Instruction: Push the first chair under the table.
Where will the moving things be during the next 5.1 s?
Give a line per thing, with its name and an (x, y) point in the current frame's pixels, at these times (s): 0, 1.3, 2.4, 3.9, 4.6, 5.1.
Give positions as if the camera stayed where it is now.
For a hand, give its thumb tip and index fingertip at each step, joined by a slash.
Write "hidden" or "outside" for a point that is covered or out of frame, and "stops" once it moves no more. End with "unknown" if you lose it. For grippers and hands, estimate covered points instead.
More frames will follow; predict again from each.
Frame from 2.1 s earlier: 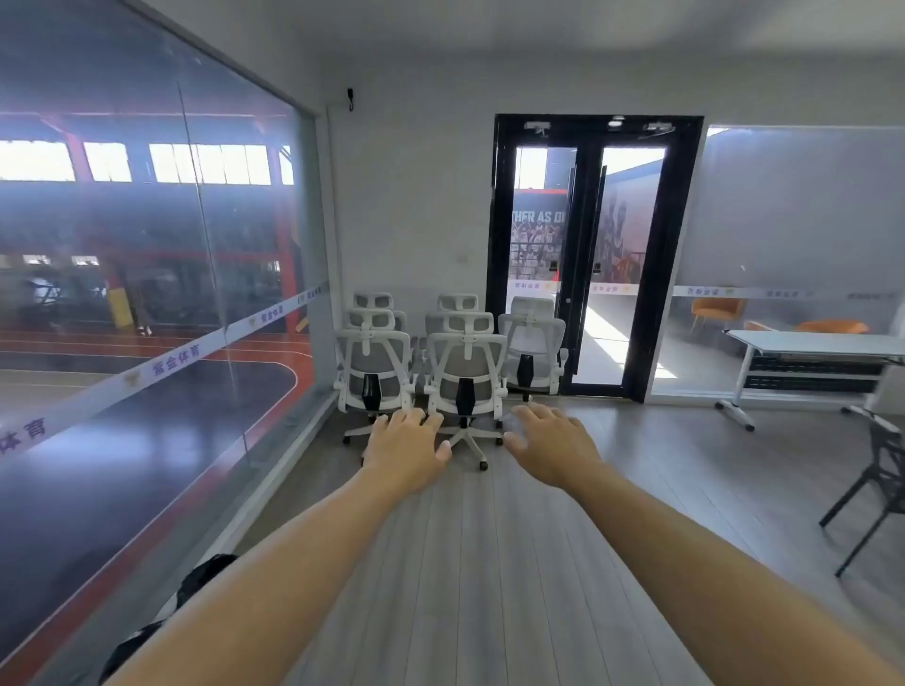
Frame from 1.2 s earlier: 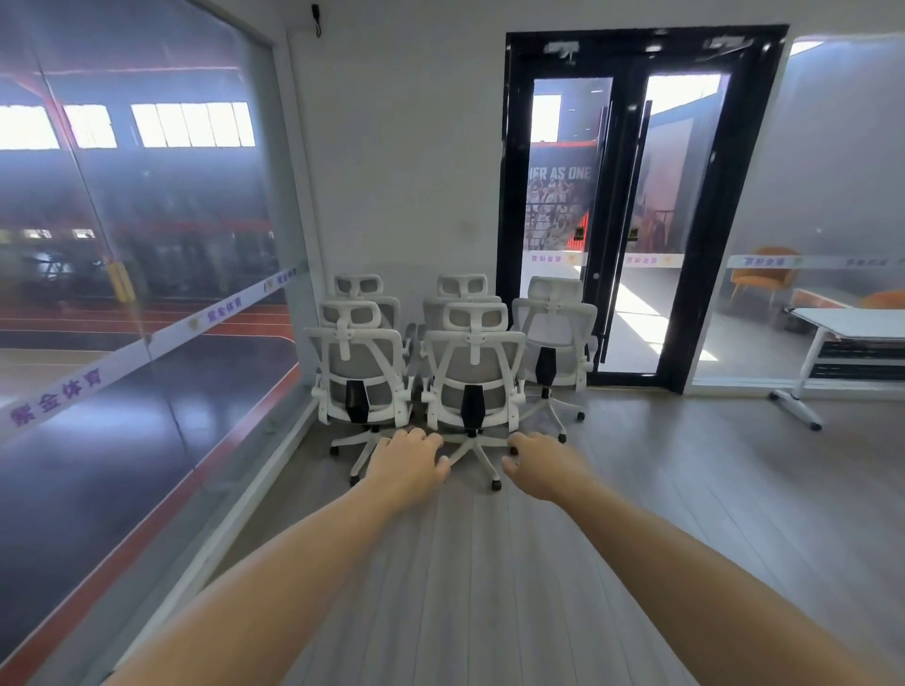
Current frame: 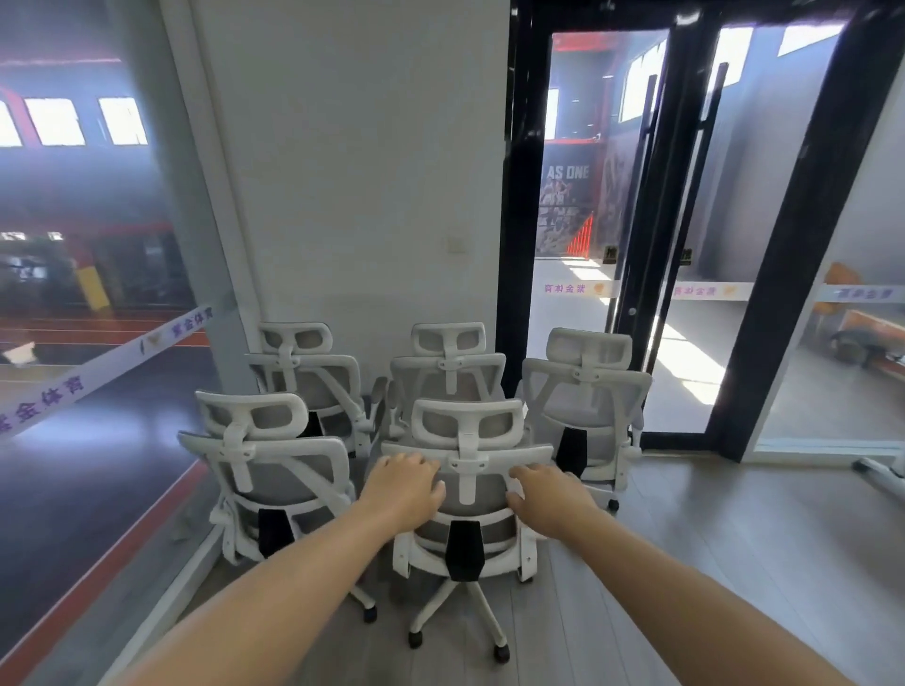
white mesh office chair: (465, 516) (474, 513) (511, 660) hidden hidden hidden
left hand: (441, 481)/(437, 464) (468, 427)/(455, 421) (531, 581)/(497, 581) unknown
right hand: (511, 488)/(514, 475) (490, 423)/(496, 424) (545, 561)/(543, 556) unknown

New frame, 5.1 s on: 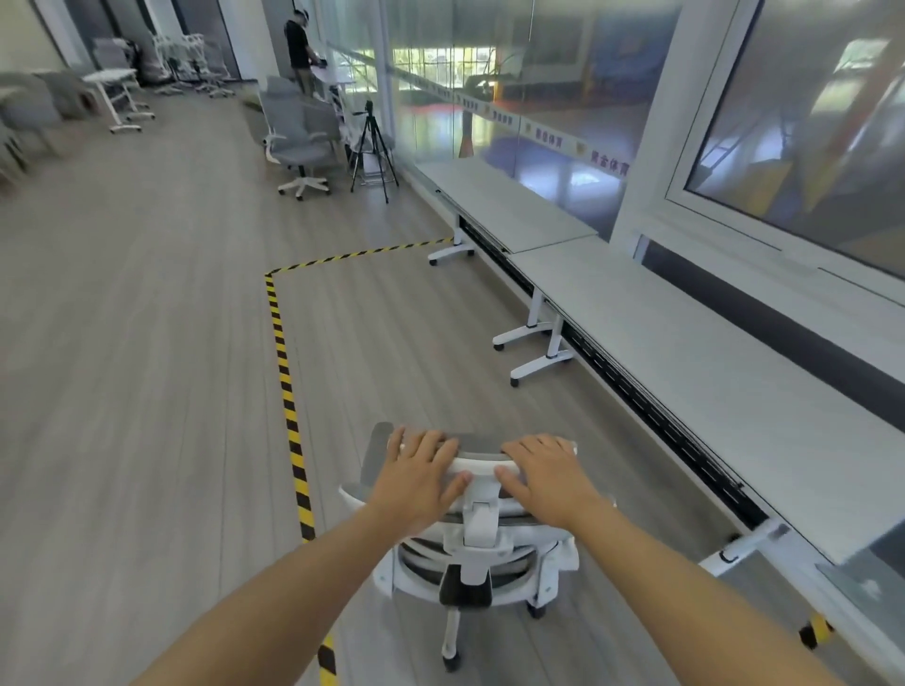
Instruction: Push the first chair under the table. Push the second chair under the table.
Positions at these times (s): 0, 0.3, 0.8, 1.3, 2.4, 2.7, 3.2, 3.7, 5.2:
white mesh office chair: (474, 545) (437, 414) (399, 293) (378, 229) (365, 161) (364, 153) (361, 141) (352, 136) hidden
left hand: (466, 469)/(452, 451) (424, 361)/(416, 351) (387, 257)/(385, 252) (371, 205)/(369, 204) (360, 144)/(357, 144) (358, 135)/(355, 136) (356, 125)/(353, 128) (369, 123)/(371, 123) (470, 232)/(478, 239)
right hand: (499, 465)/(503, 452) (450, 356)/(456, 357) (409, 257)/(410, 257) (389, 206)/(389, 209) (374, 152)/(373, 145) (372, 142)/(371, 136) (370, 132)/(369, 129) (380, 130)/(379, 127) (444, 243)/(443, 250)

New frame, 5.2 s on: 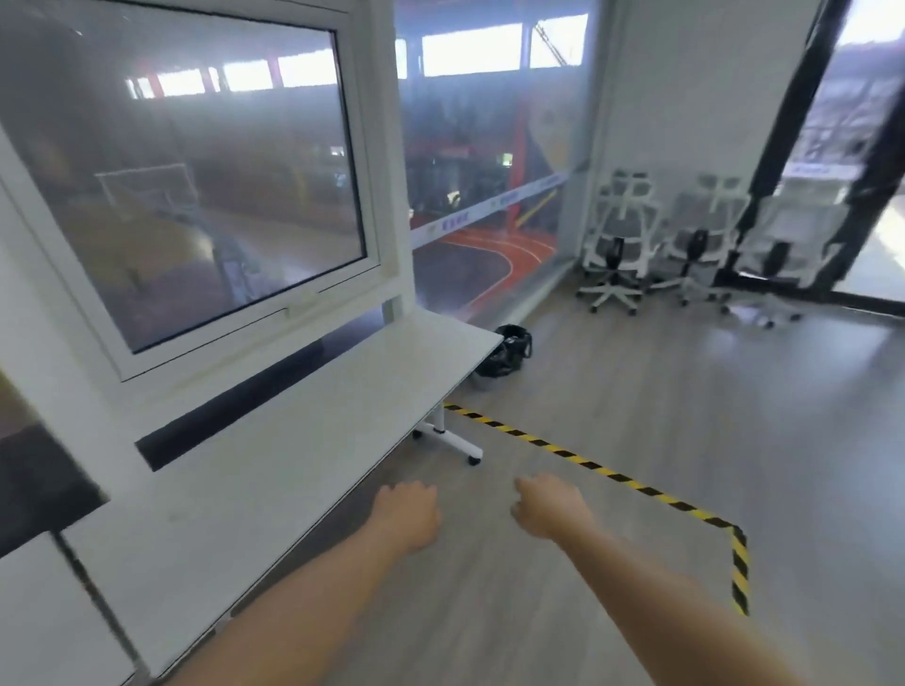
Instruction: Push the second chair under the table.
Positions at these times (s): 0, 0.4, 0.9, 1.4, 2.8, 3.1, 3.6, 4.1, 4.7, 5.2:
left hand: (435, 507)/(426, 503) (561, 391)/(553, 393) (658, 316)/(650, 320) (692, 271)/(684, 276) (752, 195)/(747, 198) (765, 187)/(760, 190) (796, 170)/(792, 173) (805, 164)/(801, 168) (814, 167)/(810, 170) (810, 179)/(804, 182)
right hand: (520, 501)/(528, 503) (634, 398)/(638, 400) (717, 329)/(721, 332) (737, 278)/(741, 280) (780, 199)/(782, 202) (792, 188)/(795, 190) (823, 171)/(824, 174) (829, 168)/(829, 169) (825, 172)/(824, 173) (816, 180)/(816, 184)

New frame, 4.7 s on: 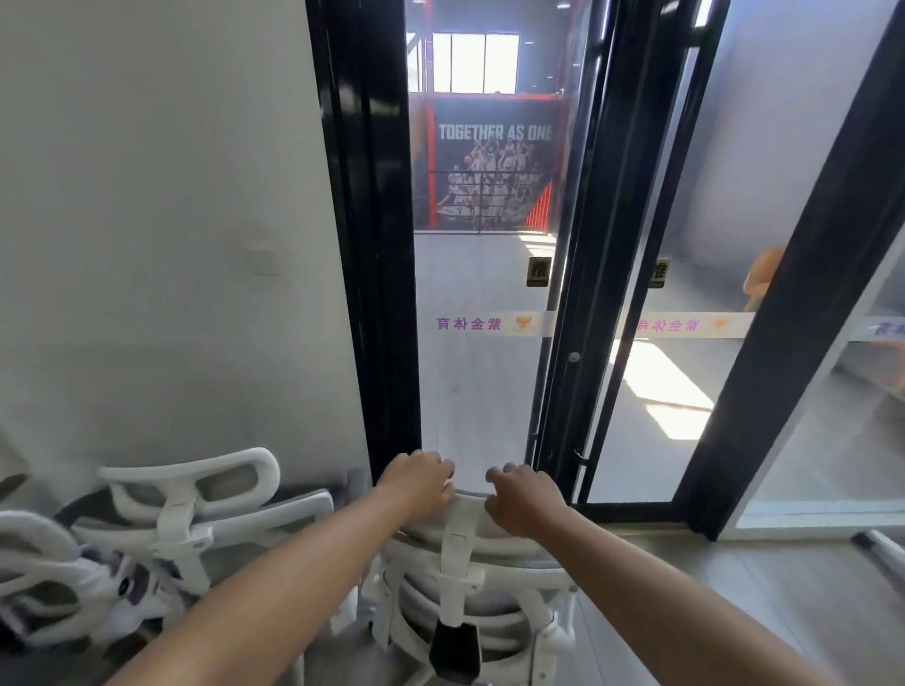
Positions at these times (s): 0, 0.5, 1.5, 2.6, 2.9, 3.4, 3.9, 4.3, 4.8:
white mesh office chair: (464, 587) (462, 594) outside outside outside hidden hidden hidden hidden
left hand: (452, 475)/(444, 470) (455, 499)/(446, 483) outside/(473, 682) unknown
right hand: (493, 493)/(494, 479) (477, 503)/(481, 495) outside/(526, 672) unknown

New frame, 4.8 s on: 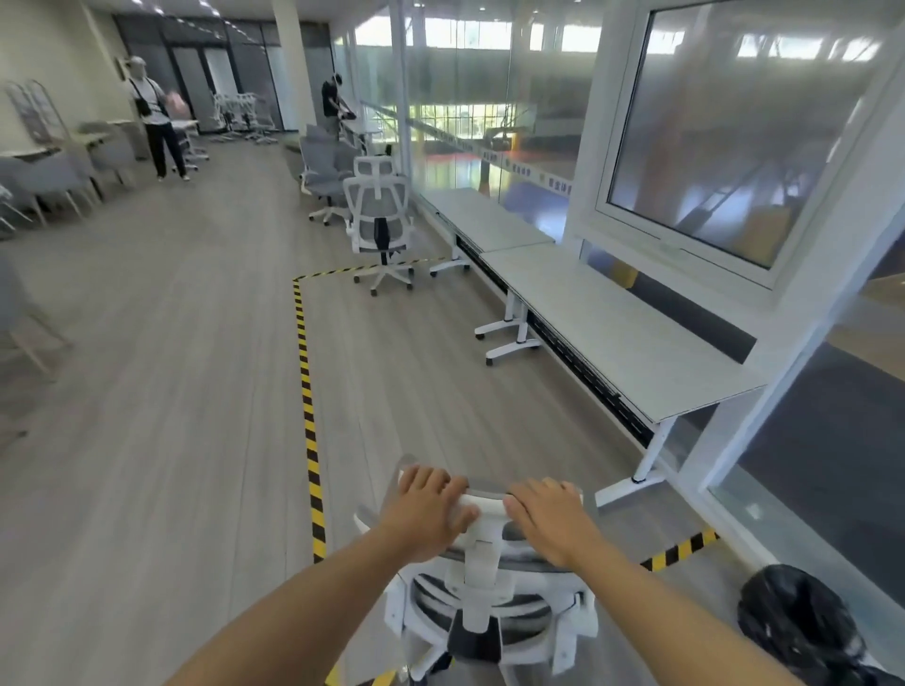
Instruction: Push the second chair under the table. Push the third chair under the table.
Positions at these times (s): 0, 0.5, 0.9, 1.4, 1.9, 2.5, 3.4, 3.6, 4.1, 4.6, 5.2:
white mesh office chair: (481, 594) (471, 339) (466, 270) (440, 220) (431, 193) (410, 174) (397, 158) (393, 154) (389, 151) (408, 147) (408, 147)
left hand: (473, 506)/(463, 490) (452, 354)/(444, 353) (442, 295)/(434, 297) (427, 249)/(421, 251) (414, 220)/(409, 222) (401, 198)/(396, 202) (387, 179)/(383, 180) (384, 178)/(382, 176) (384, 179)/(383, 176) (418, 177)/(416, 179) (484, 191)/(489, 194)
right hand: (511, 495)/(511, 504) (476, 346)/(478, 360) (463, 293)/(463, 301) (443, 245)/(443, 254) (428, 214)/(429, 223) (411, 195)/(412, 202) (398, 178)/(399, 181) (398, 177)/(397, 176) (398, 177)/(397, 175) (431, 178)/(434, 180) (494, 191)/(502, 195)

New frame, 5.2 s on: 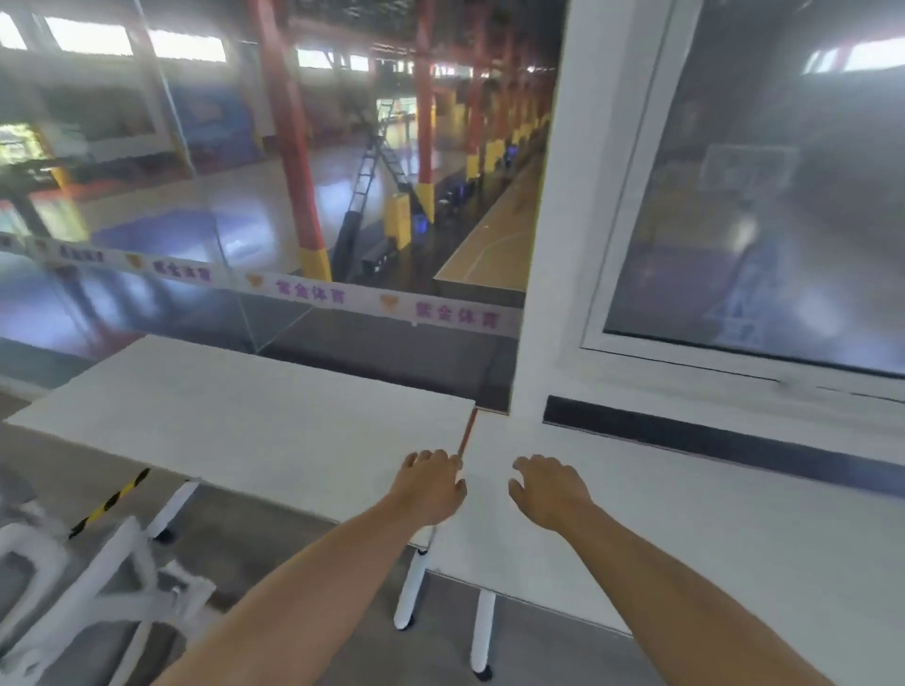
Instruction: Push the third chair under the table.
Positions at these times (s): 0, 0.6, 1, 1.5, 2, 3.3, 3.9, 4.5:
left hand: (460, 479)/(454, 465) outside unknown
right hand: (512, 476)/(517, 461) outside unknown

